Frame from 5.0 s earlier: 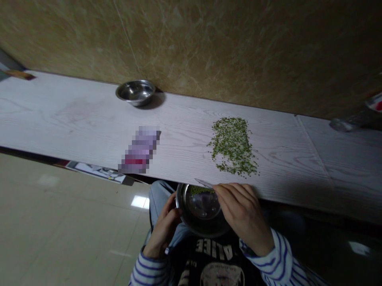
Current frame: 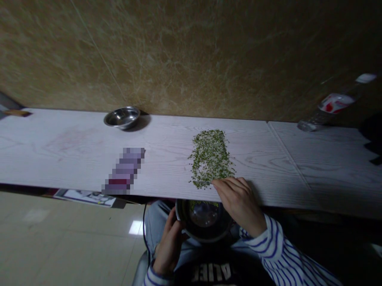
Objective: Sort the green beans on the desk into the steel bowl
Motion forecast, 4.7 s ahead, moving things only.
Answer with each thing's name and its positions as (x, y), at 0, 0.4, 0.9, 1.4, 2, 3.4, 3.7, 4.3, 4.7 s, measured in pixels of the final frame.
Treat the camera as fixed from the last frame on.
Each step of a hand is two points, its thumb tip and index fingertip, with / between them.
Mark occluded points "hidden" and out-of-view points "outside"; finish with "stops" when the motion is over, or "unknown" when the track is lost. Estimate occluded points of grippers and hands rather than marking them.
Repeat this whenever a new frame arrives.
steel bowl: (204, 217) (205, 217) (206, 216) (206, 216) (206, 217) (203, 216) (202, 216) (202, 216) (195, 218)
small translucent plastic scraper: (211, 183) (216, 186) (213, 193) (218, 189) (217, 188) (204, 191) (202, 191) (203, 190) (186, 181)
right hand: (217, 187)/(211, 185) (225, 190)/(220, 188) (226, 198)/(220, 195) (231, 197)/(226, 194) (229, 197)/(224, 194) (216, 196)/(210, 193) (214, 197)/(207, 195) (215, 197)/(210, 194) (193, 189)/(190, 185)

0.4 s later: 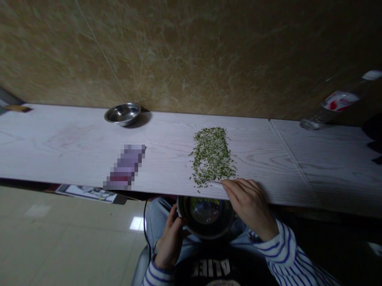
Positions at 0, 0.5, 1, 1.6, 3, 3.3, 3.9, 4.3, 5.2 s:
steel bowl: (205, 214) (206, 213) (206, 212) (207, 213) (204, 213) (202, 213) (203, 213) (195, 215) (205, 214)
small translucent plastic scraper: (217, 183) (214, 190) (219, 187) (218, 185) (205, 188) (203, 188) (204, 187) (187, 178) (219, 169)
right hand: (226, 187)/(221, 185) (227, 195)/(221, 192) (232, 194)/(227, 191) (230, 194)/(225, 191) (217, 193)/(211, 190) (215, 194)/(208, 192) (216, 194)/(211, 191) (194, 185)/(191, 182) (225, 176)/(224, 171)

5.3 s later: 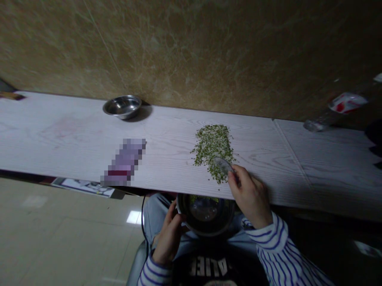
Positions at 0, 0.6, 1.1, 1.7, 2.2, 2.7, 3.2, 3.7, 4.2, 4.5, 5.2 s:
steel bowl: (205, 212) (207, 212) (206, 212) (206, 212) (206, 212) (207, 212) (208, 212) (203, 210) (191, 207) (191, 208) (204, 212)
small translucent plastic scraper: (224, 165) (210, 175) (218, 180) (217, 182) (213, 181) (208, 183) (213, 183) (208, 174) (195, 181) (188, 189) (227, 170)
left hand: (184, 214)/(182, 198) (185, 214)/(183, 198) (185, 213)/(182, 198) (185, 213)/(183, 197) (186, 213)/(184, 197) (186, 214)/(183, 197) (188, 213)/(185, 197) (183, 212)/(180, 196) (172, 211)/(170, 194) (173, 210)/(171, 194) (182, 211)/(179, 195)
right hand: (231, 173)/(229, 168) (220, 183)/(216, 178) (228, 189)/(224, 183) (227, 192)/(222, 186) (224, 192)/(220, 186) (220, 191)/(216, 186) (221, 193)/(218, 187) (215, 182)/(213, 177) (205, 188)/(201, 184) (201, 196)/(195, 191) (234, 179)/(232, 174)

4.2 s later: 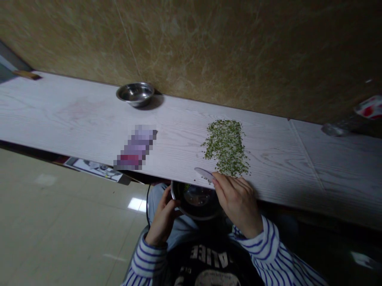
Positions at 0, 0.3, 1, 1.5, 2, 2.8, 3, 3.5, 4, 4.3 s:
steel bowl: (198, 199) (198, 200) (210, 204) (204, 202) (204, 202) (209, 205) (209, 205) (209, 205) (212, 206) (213, 205)
small translucent plastic scraper: (205, 174) (198, 181) (239, 166) (214, 142) (202, 142) (213, 169) (219, 164) (212, 171) (222, 179) (225, 181)
left hand: (179, 200)/(177, 184) (180, 200)/(178, 184) (189, 202)/(186, 187) (184, 200)/(181, 185) (184, 200)/(181, 185) (189, 203)/(186, 187) (189, 203)/(186, 187) (190, 203)/(187, 188) (191, 203)/(189, 188) (193, 203)/(190, 188)
right hand: (215, 181)/(211, 177) (211, 188)/(205, 183) (246, 176)/(244, 170) (226, 143)/(222, 145) (218, 139)/(212, 141) (224, 164)/(221, 165) (229, 162)/(224, 163) (227, 174)/(222, 173) (235, 185)/(229, 180) (237, 192)/(229, 184)

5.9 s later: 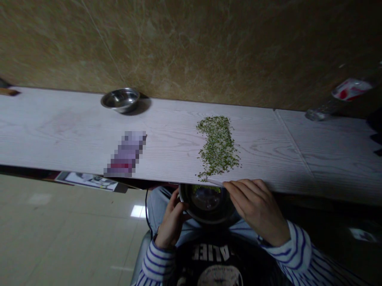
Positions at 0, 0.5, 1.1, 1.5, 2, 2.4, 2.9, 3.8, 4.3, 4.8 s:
steel bowl: (207, 203) (206, 202) (203, 202) (202, 201) (203, 202) (202, 202) (201, 202) (201, 201) (197, 200) (183, 202)
small translucent plastic scraper: (215, 183) (211, 184) (207, 184) (207, 179) (206, 174) (205, 177) (207, 180) (205, 180) (201, 177) (189, 178)
left hand: (187, 202)/(185, 187) (186, 202)/(183, 187) (184, 202)/(181, 187) (184, 201)/(180, 186) (183, 202)/(180, 187) (183, 202)/(180, 187) (183, 202)/(181, 186) (182, 201)/(180, 187) (179, 202)/(177, 187) (164, 209)/(162, 192)
right hand: (230, 193)/(222, 186) (226, 193)/(217, 185) (222, 196)/(214, 187) (221, 194)/(213, 183) (218, 187)/(212, 177) (216, 191)/(209, 180) (220, 194)/(213, 183) (219, 193)/(211, 182) (213, 189)/(206, 179) (200, 187)/(194, 178)

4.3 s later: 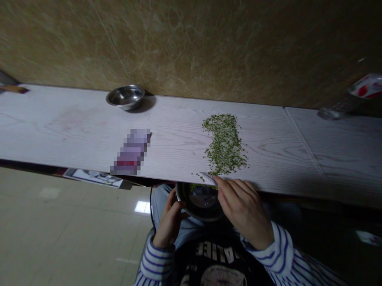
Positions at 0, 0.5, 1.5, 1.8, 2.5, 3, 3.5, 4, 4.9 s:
steel bowl: (203, 200) (189, 202) (192, 208) (185, 209) (196, 214) (212, 221) (211, 216) (211, 212) (213, 213)
small translucent plastic scraper: (208, 177) (196, 178) (203, 173) (192, 183) (247, 188) (251, 178) (236, 151) (235, 147) (236, 140)
left hand: (185, 201)/(182, 186) (169, 208)/(168, 191) (170, 217)/(169, 199) (163, 221)/(163, 201) (177, 227)/(173, 210) (188, 230)/(185, 209) unknown
right hand: (220, 190)/(213, 179) (207, 188)/(201, 178) (212, 183)/(206, 174) (204, 193)/(197, 184) (258, 199)/(252, 187) (264, 184)/(257, 173) (246, 160)/(241, 147) (246, 155)/(244, 147) (243, 148)/(241, 145)

